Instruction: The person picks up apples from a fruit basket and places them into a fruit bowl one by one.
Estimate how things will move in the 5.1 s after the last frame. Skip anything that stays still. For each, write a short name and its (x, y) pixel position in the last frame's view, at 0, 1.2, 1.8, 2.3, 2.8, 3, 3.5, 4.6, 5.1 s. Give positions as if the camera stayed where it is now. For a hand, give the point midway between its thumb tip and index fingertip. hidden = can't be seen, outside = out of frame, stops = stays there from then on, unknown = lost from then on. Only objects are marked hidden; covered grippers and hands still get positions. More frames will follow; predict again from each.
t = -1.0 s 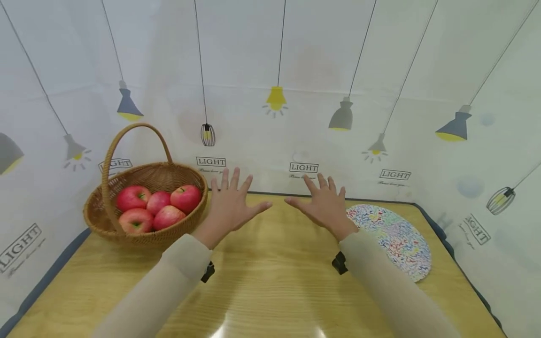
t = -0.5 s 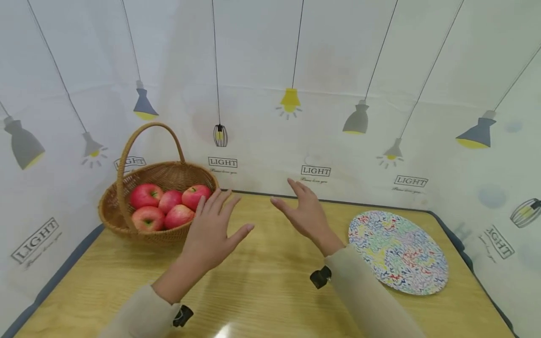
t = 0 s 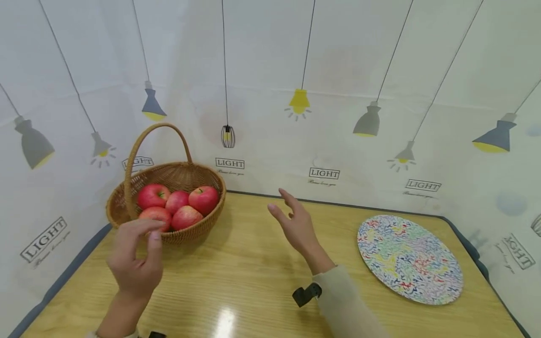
wicker basket with handle: (167, 200) (167, 200) (167, 200) (167, 200) (170, 200) (171, 200) (182, 199) (219, 203) (225, 203)
red apple: (204, 200) (204, 200) (204, 200) (204, 200) (204, 200) (209, 199) (218, 199) (250, 205) (257, 204)
red apple: (187, 219) (187, 219) (187, 219) (187, 219) (187, 219) (194, 218) (203, 220) (236, 225) (241, 224)
left hand: (164, 221) (117, 186) (123, 191) (121, 197) (126, 199) (129, 199) (140, 198) (175, 199) (182, 200)
right hand: (275, 195) (262, 208) (292, 218) (339, 237) (351, 238) (349, 238) (343, 241) (283, 203) (276, 200)

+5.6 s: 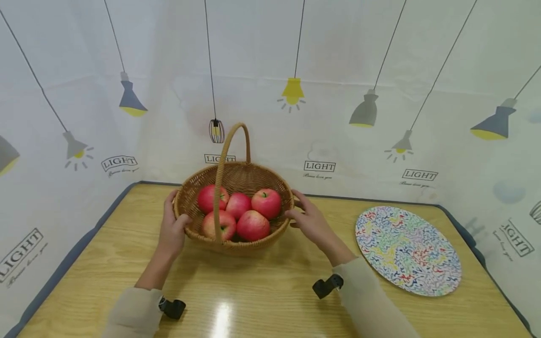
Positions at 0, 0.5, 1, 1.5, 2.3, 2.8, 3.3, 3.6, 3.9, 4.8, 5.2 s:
wicker basket with handle: (234, 206) (246, 205) stops
red apple: (266, 204) (277, 204) (276, 205) (276, 205) (275, 204) (275, 205) (275, 206) (276, 208) (276, 208) (290, 189) (327, 191)
red apple: (253, 226) (264, 226) stops
left hand: (189, 201) (200, 199) stops
right hand: (288, 198) (299, 198) (294, 196) (286, 193) (274, 195) (276, 197) (273, 198) (277, 209) (278, 209) (287, 188) (322, 190)

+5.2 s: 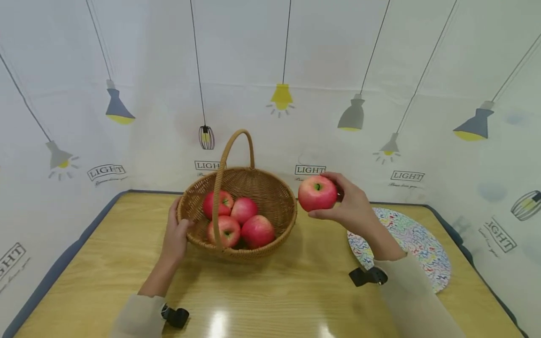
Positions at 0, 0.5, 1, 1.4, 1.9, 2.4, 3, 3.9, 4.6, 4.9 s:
red apple: (318, 194) (361, 213) (403, 230) (404, 230) (387, 222) (380, 222) (377, 222) hidden (375, 223) (375, 223)
right hand: (312, 193) (355, 209) (394, 224) (394, 223) (381, 215) (374, 214) (373, 216) unknown

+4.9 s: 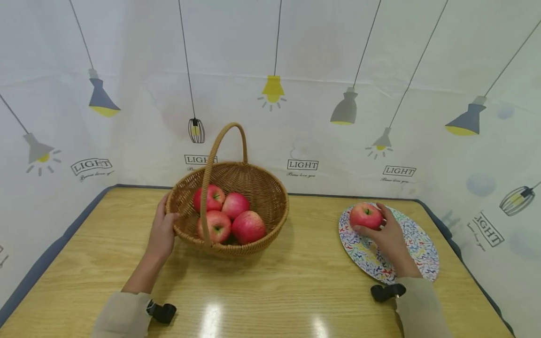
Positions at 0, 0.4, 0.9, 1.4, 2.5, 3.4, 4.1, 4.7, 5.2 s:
right hand: (362, 210) (365, 207) (357, 203) (313, 203) (255, 211) (248, 221) (242, 224) (246, 231) (245, 226)

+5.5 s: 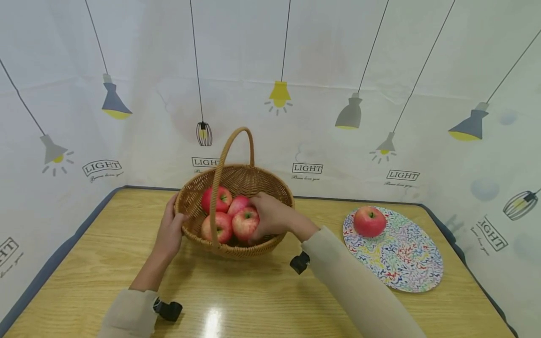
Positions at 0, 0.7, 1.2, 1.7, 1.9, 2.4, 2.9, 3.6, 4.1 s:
red apple: (247, 224) (249, 212) (270, 212) (312, 223) (331, 225) (367, 222) (391, 218) (412, 224) (411, 228)
right hand: (249, 222) (250, 211) (265, 211) (305, 220) (324, 221) (358, 217) (381, 210) (405, 216) (402, 219)

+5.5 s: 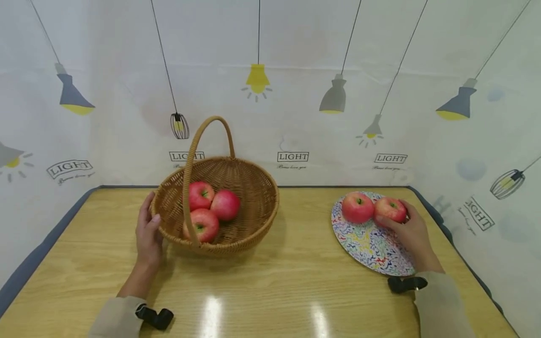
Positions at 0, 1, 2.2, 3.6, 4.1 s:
right hand: (385, 204) (400, 197) (310, 193) (210, 205) (204, 223)

